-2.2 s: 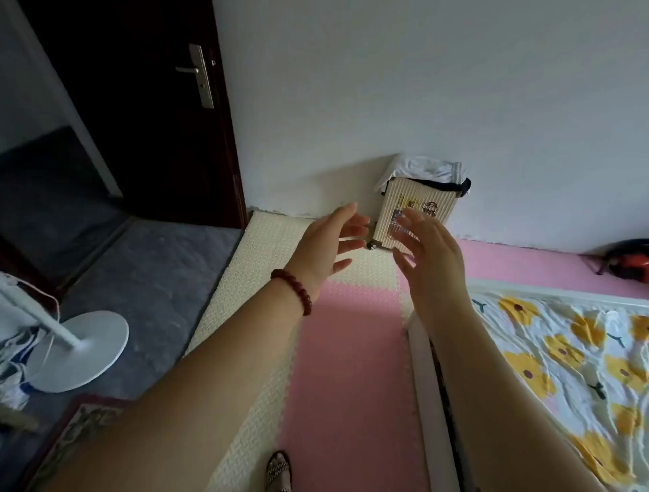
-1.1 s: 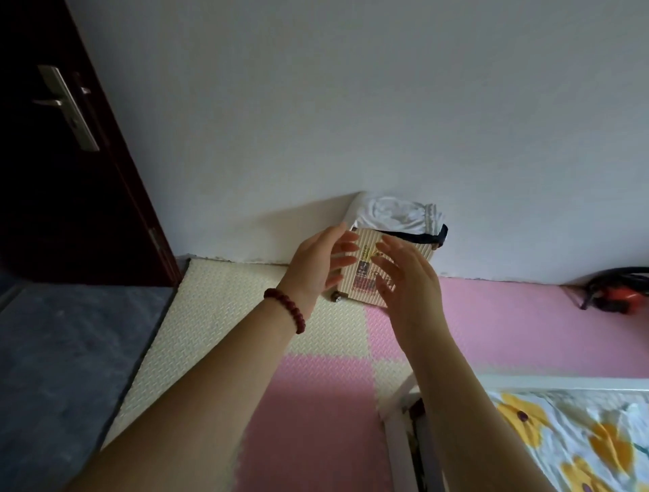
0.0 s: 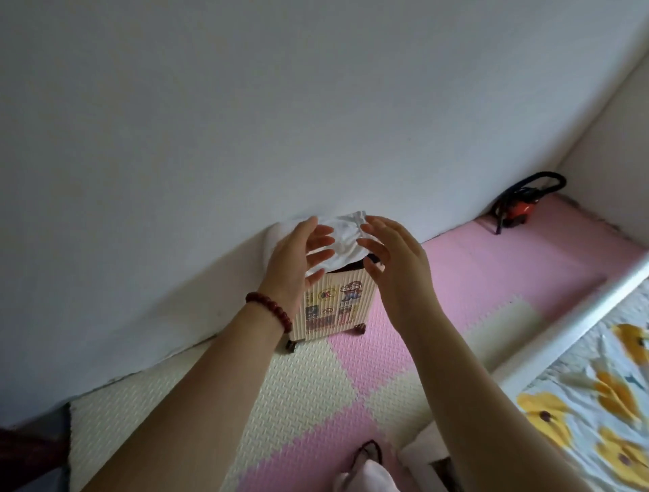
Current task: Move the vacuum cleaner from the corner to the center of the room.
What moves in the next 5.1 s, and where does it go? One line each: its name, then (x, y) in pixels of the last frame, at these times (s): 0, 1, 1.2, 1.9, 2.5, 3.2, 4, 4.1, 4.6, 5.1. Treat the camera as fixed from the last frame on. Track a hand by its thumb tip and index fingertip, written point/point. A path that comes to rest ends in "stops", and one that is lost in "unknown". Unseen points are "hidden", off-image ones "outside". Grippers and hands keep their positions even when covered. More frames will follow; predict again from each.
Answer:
left hand: (315, 217)/(334, 234) (514, 110)/(525, 120) (540, 90)/(548, 99) (646, 89)/outside outside outside outside outside outside outside
right hand: (371, 225)/(363, 220) (549, 123)/(547, 120) (570, 101)/(568, 98) outside outside outside outside outside outside outside

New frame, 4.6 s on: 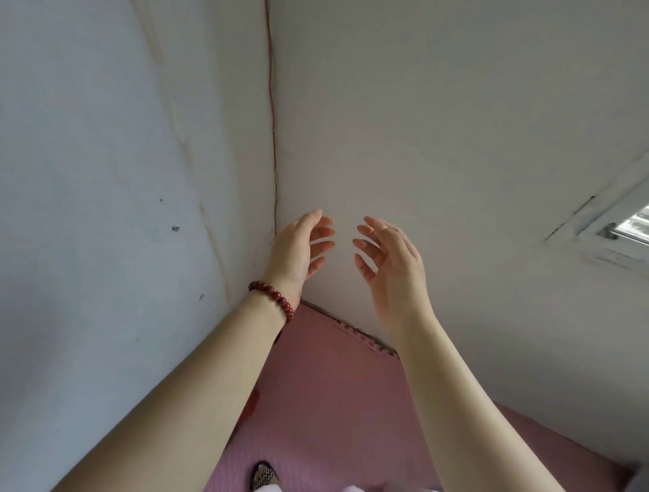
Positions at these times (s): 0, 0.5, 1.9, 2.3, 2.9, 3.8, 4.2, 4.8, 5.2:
red and black vacuum cleaner: (249, 404) (249, 404) (249, 404) (249, 404) (249, 404) (228, 399) stops
left hand: (319, 209)/(334, 222) (279, 162)/(294, 166) (103, 291)/(114, 286) (147, 323)/(155, 318) (188, 364)/(186, 364) (225, 379)/(209, 381) (233, 385)/(207, 379) (221, 396)/(207, 390) (218, 400)/(191, 395)
right hand: (375, 227)/(362, 219) (320, 162)/(311, 161) (139, 282)/(132, 279) (162, 314)/(158, 312) (197, 357)/(196, 356) (213, 369)/(206, 368) (217, 370)/(203, 368) (216, 375)/(206, 368) (229, 397)/(200, 379)

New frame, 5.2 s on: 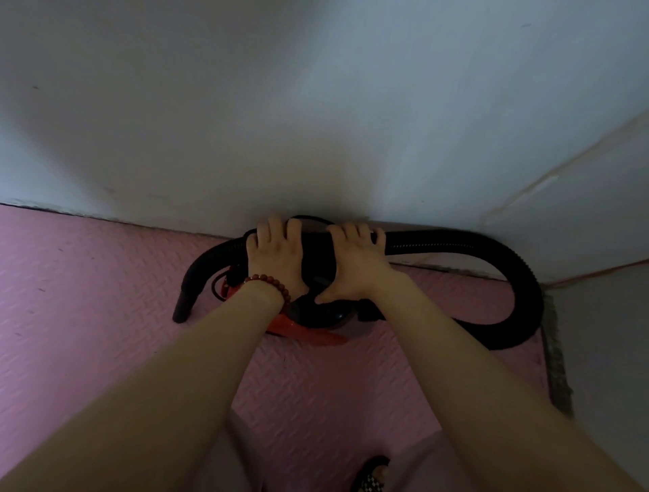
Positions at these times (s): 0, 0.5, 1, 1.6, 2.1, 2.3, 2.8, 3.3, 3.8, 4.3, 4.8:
red and black vacuum cleaner: (312, 299) (312, 322) hidden hidden hidden hidden hidden hidden hidden hidden hidden
left hand: (303, 282)/(293, 225) (301, 277)/(307, 233) (292, 282)/(300, 239) unknown
right hand: (316, 303)/(328, 226) (332, 313)/(336, 252) (344, 309)/(338, 260) unknown

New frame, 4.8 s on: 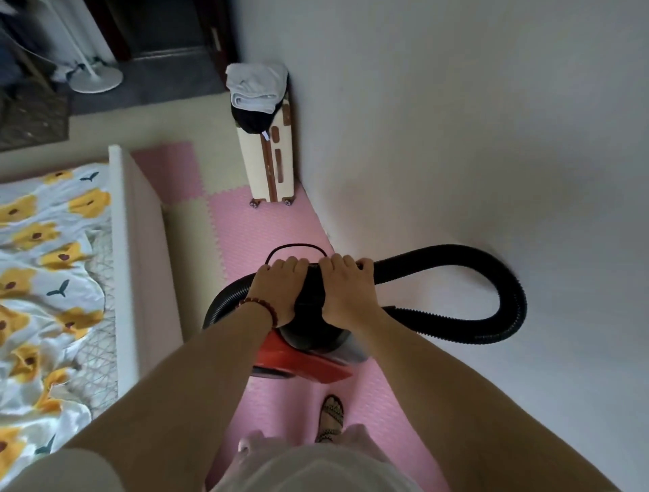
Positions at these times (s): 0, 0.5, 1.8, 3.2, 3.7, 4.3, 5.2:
red and black vacuum cleaner: (304, 335) (255, 261) (184, 109) (104, 25) (64, 12) (11, 4) outside
black power cord: (296, 246) (227, 196) (151, 69) outside outside outside outside
left hand: (288, 300)/(303, 262) (234, 239)/(239, 206) (166, 101)/(165, 80) (88, 19)/(80, 0) (48, 6)/outside outside outside
right hand: (328, 302)/(325, 271) (270, 233)/(263, 211) (187, 86)/(177, 75) (102, 10)/outside outside outside outside

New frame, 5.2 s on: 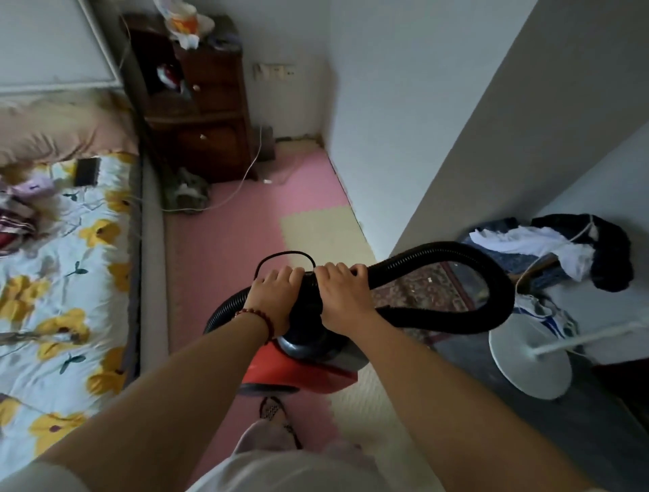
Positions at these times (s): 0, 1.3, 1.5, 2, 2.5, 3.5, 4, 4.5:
red and black vacuum cleaner: (302, 347) (270, 174) (262, 153) (246, 124) (259, 103) (263, 92) (227, 129) (199, 157)
black power cord: (285, 254) (249, 109) (244, 92) (240, 65) (256, 50) (306, 60) (276, 111) (250, 146)
left hand: (289, 311)/(300, 267) (258, 140)/(261, 116) (249, 121)/(254, 99) (237, 89)/(247, 70) (253, 73)/(263, 55) (275, 74)/(298, 69) (241, 114)/(261, 117) (213, 142)/(230, 148)
right hand: (326, 304)/(320, 277) (280, 133)/(276, 119) (270, 116)/(267, 101) (256, 92)/(256, 75) (268, 74)/(270, 58) (273, 76)/(289, 71) (228, 117)/(249, 117) (197, 148)/(215, 151)

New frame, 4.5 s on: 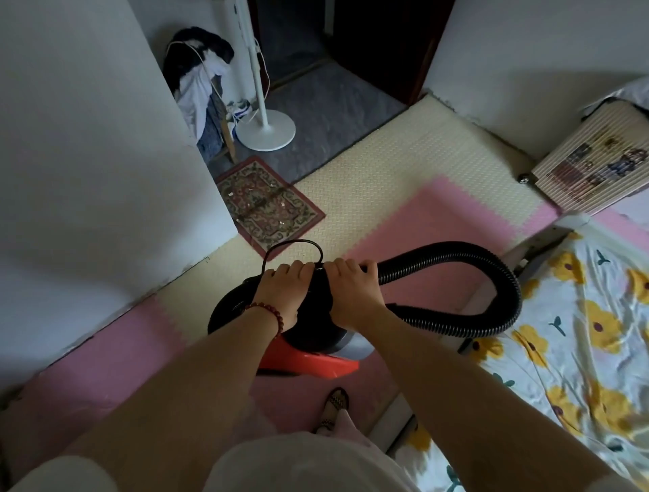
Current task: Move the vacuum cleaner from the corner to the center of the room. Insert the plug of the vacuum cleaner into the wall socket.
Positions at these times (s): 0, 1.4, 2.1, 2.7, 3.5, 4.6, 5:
red and black vacuum cleaner: (311, 335) (144, 283) (184, 305) (186, 304) (181, 307) stops
black power cord: (294, 241) (100, 246) (153, 281) (154, 280) (164, 287) (160, 288) (153, 286)
left hand: (295, 309)/(309, 262) (123, 277)/(117, 247) (173, 299)/(165, 281) (177, 292)/(171, 277) (158, 297)/(150, 285) (163, 287)/(158, 285) (149, 288)/(149, 290)
right hand: (332, 302)/(328, 271) (153, 268)/(139, 249) (188, 292)/(176, 278) (184, 288)/(177, 275) (167, 274)/(162, 267) (162, 288)/(165, 288) (151, 286)/(155, 285)

